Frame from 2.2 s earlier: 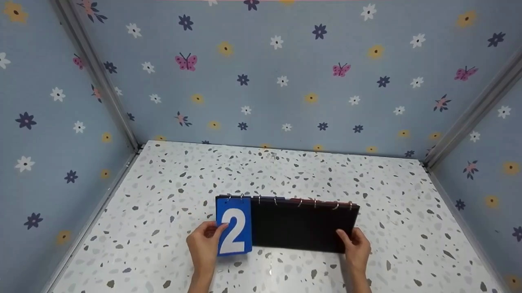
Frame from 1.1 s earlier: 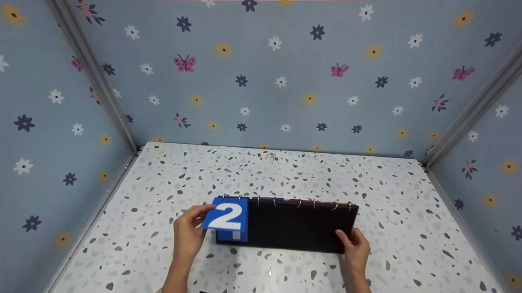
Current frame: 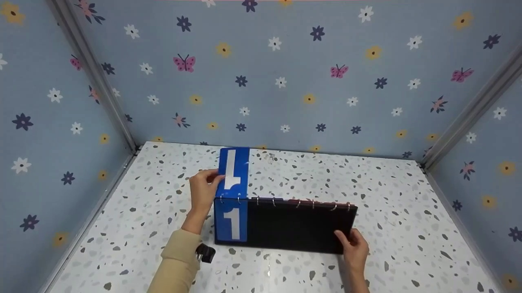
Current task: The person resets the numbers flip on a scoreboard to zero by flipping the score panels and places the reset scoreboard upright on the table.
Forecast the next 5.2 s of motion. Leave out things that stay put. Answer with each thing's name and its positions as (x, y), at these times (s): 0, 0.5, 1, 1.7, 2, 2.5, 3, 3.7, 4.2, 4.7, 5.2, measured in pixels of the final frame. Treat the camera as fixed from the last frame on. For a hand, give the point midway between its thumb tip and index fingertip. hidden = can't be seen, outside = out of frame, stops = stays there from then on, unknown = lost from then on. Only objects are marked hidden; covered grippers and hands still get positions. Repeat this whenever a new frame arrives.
blue number card (2/1): (232, 173) (232, 184) hidden hidden hidden hidden hidden hidden hidden hidden hidden
blue number card (1/0): (232, 221) (232, 221) (232, 221) (232, 221) (231, 221) (231, 220) (236, 224) (227, 219) (226, 187) (232, 170) (233, 181)
left hand: (217, 169) (215, 174) (210, 187) (212, 210) (214, 213) (217, 216) (219, 218) (207, 207) (211, 185) (217, 166) (218, 172)

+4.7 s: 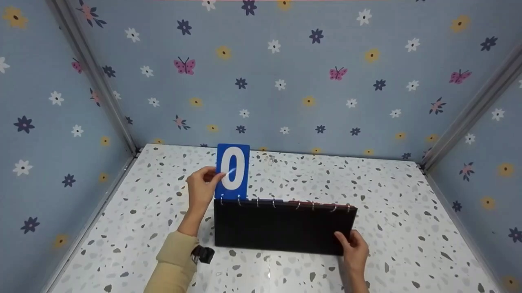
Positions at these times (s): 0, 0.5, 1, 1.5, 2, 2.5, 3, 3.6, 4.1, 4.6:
blue number card (1/0): (232, 171) (233, 183) hidden hidden hidden hidden hidden hidden hidden hidden
left hand: (217, 167) (218, 174) (213, 186) (209, 200) (217, 201) (218, 181) (244, 212) (250, 201) (263, 194) (300, 251)
right hand: (333, 227) (333, 228) (333, 228) (333, 229) (332, 234) (322, 250) (332, 230) (329, 241) (315, 256) (314, 225)

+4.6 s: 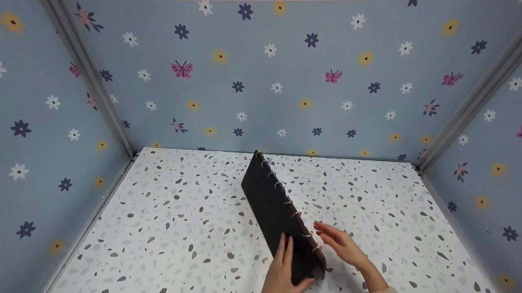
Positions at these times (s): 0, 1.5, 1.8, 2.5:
left hand: (298, 253) (218, 257) unknown
right hand: (312, 227) (302, 217) (309, 186) (304, 177)

